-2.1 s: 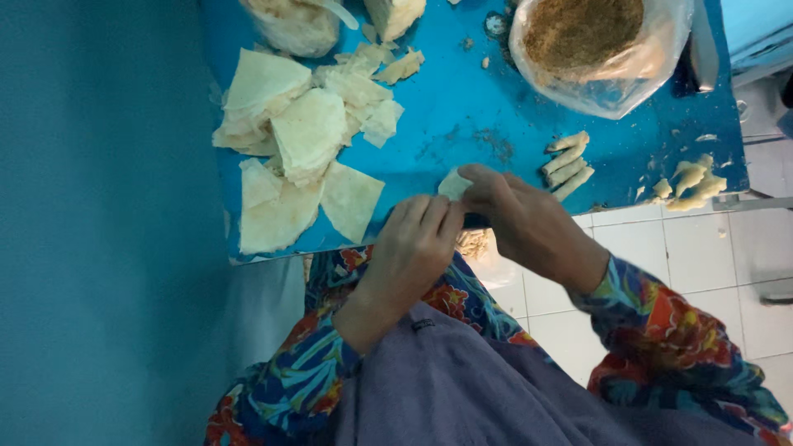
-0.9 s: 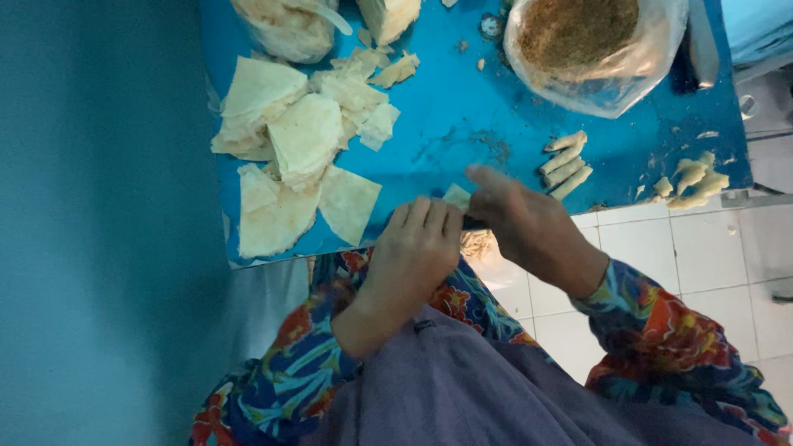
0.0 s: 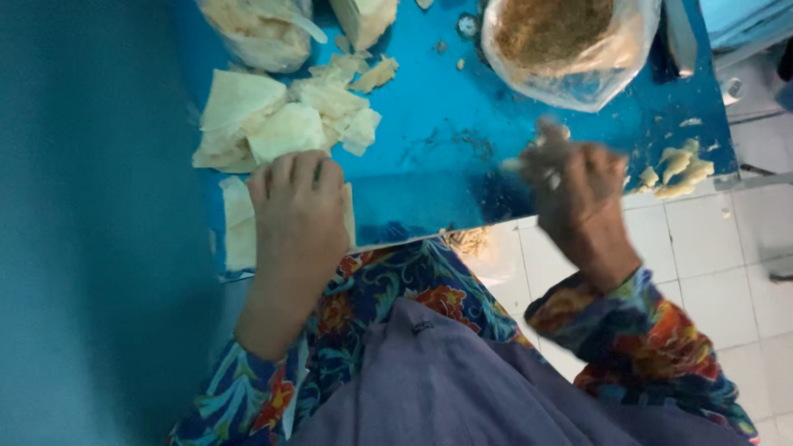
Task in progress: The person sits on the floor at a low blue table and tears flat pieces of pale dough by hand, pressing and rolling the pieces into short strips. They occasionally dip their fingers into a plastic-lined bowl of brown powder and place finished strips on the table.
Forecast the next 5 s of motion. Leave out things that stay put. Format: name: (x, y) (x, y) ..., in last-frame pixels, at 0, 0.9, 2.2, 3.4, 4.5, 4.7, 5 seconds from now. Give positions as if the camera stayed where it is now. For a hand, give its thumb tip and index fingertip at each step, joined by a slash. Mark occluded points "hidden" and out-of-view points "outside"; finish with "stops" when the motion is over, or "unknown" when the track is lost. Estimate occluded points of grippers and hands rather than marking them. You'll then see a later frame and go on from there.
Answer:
thin dough wrapper: (514, 165) (548, 142) stops
thin dough wrapper: (347, 211) (443, 185) (444, 195) stops
left hand: (343, 183)/(337, 180) (440, 201)/(441, 161) (434, 229)/(433, 203) (433, 229)/(432, 209) (434, 232)/(429, 213) (429, 227)/(423, 206) (428, 215)/(410, 202)
right hand: (521, 178)/(540, 132) (461, 204)/(470, 146) (664, 190)/(629, 155) (495, 191)/(450, 161) (519, 28)/(529, 14) (520, 37)/(531, 6) (543, 60)/(558, 46)

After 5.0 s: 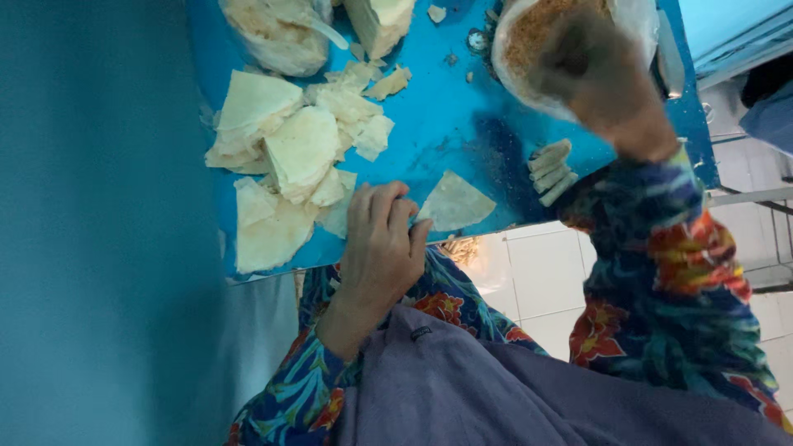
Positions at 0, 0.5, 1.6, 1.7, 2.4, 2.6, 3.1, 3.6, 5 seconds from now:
thin dough wrapper: (455, 203) (455, 203) (456, 199) (454, 198) (448, 189) (447, 187) (448, 195) (443, 181) (558, 173)
thin dough wrapper: (336, 204) (336, 204) (336, 204) (336, 204) (336, 204) (336, 204) (336, 204) (336, 204) (352, 201)
left hand: (429, 222)/(413, 209) (424, 217)/(412, 212) (447, 235)/(446, 215) (447, 237)/(451, 212) (438, 208)/(443, 192) (442, 220)/(445, 206) (437, 194)/(436, 195) (429, 206)/(429, 197) (340, 179)/(341, 177)
right hand: (541, 78)/(555, 65) (463, 218)/(450, 206) (493, 204)/(483, 172) (478, 206)/(475, 172) (453, 207)/(438, 158) (467, 199)/(451, 166) (456, 197)/(445, 149) (453, 201)/(451, 171) (590, 170)/(597, 133)

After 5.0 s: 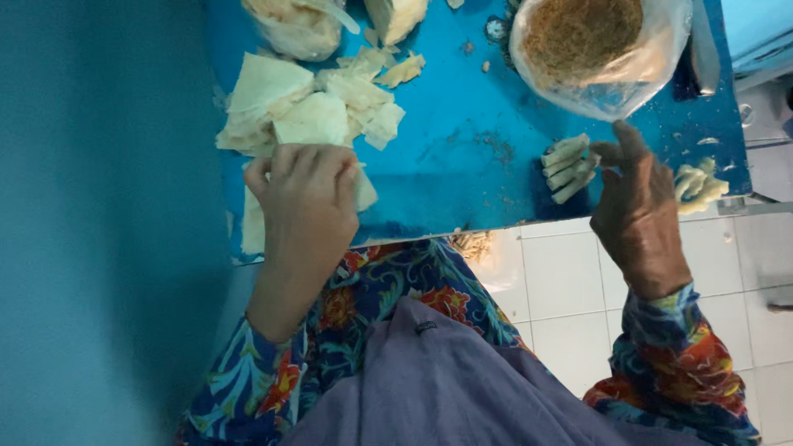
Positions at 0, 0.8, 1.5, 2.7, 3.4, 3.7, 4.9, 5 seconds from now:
thin dough wrapper: (359, 190) (446, 180) (458, 199) stops
left hand: (350, 168)/(351, 165) (429, 174)/(420, 159) (449, 189)/(443, 165) (441, 201)/(428, 163) (429, 230)/(424, 215) (433, 234)/(432, 216) (437, 229)/(435, 214) (438, 226)/(436, 214)
right hand: (610, 170)/(620, 131) (464, 174)/(479, 119) (482, 189)/(491, 142) (535, 202)/(548, 153) (696, 249)/(670, 218) (589, 213)/(539, 188) (493, 201)/(452, 178) (503, 202)/(464, 196)

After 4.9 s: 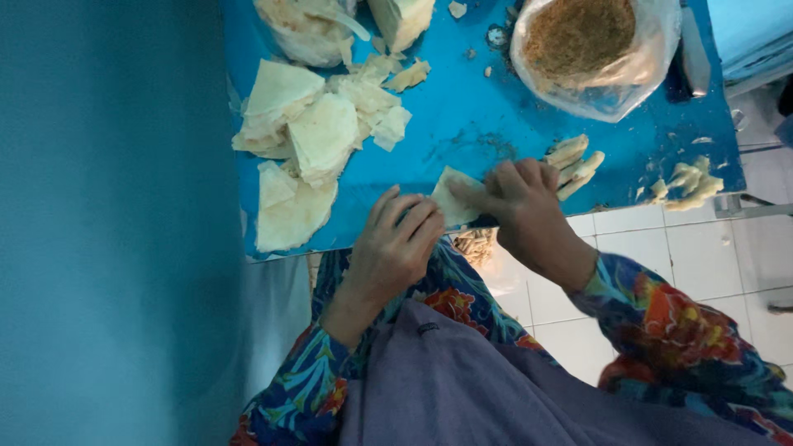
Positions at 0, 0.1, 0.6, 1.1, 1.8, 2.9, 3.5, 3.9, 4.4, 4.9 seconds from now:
thin dough wrapper: (456, 198) (456, 198) (456, 198) (456, 198) (456, 198) (456, 198) (463, 195) (461, 193) (454, 189) (451, 183)
left hand: (442, 230)/(439, 215) (442, 227)/(440, 215) (434, 230)/(435, 217) (440, 233)/(437, 217) (433, 224)/(430, 213) (439, 214)/(428, 213) (446, 227)/(457, 206) (450, 230)/(457, 206) (447, 210)/(453, 204) (445, 216)/(452, 200)
right hand: (495, 203)/(455, 180) (505, 203)/(468, 198) (564, 140)/(551, 109) (567, 47)/(576, 4) (536, 61)/(552, 3) (482, 204)/(472, 188) (500, 192)/(491, 166) (502, 202)/(482, 170) (475, 221)/(462, 177) (473, 207)/(460, 170)

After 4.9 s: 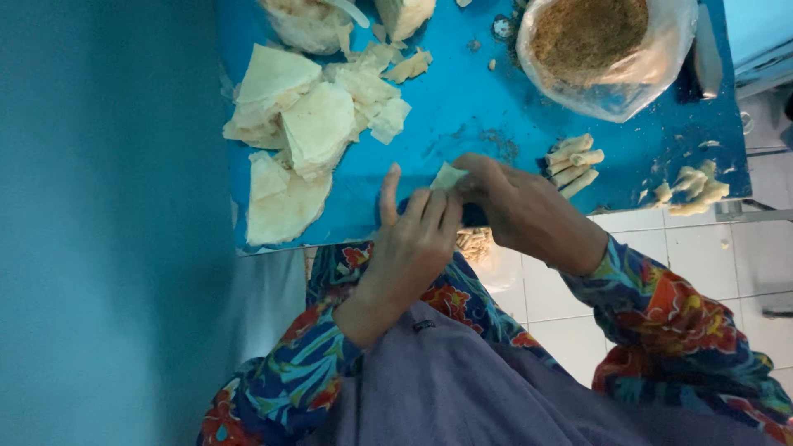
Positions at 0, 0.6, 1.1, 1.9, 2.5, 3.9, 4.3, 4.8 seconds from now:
thin dough wrapper: (450, 180) (448, 186) (442, 180) (431, 181) hidden hidden hidden hidden
left hand: (443, 213)/(450, 196) (444, 188)/(440, 189) (436, 201)/(433, 192) (427, 202)/(402, 143) (548, 181)/(570, 130) (429, 314)/(447, 303) (409, 304)/(422, 291) (328, 235)/(336, 214)
right hand: (471, 205)/(459, 166) (461, 188)/(447, 140) (459, 199)/(455, 162) (463, 197)/(439, 141) (585, 191)/(647, 140) (516, 254)/(504, 246) (514, 240)/(515, 227) (490, 236)/(493, 215)

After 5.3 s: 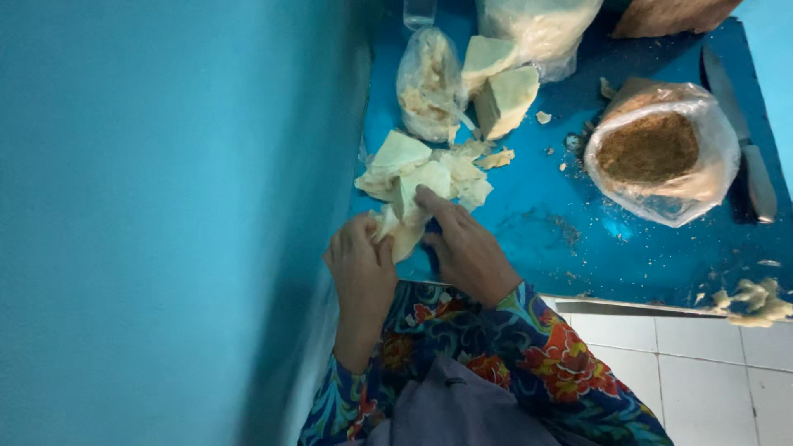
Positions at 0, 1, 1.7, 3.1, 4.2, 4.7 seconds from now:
thin stack of dough wrappers: (403, 235) (506, 252) (624, 224) (501, 238) (459, 259) (409, 255)
torn dough wrapper scrap: (383, 223) hidden (367, 228) (354, 220) stops
left hand: (391, 238)/(372, 218) (405, 207)/(411, 190) (372, 243)/(371, 220) (475, 244)/(484, 238) (447, 257)/(443, 244) (503, 296)/(508, 273)
right hand: (426, 242)/(419, 191) (509, 248)/(515, 195) (629, 239)/(647, 198) (508, 270)/(537, 220) (575, 258)/(575, 230) (573, 297)/(577, 252)

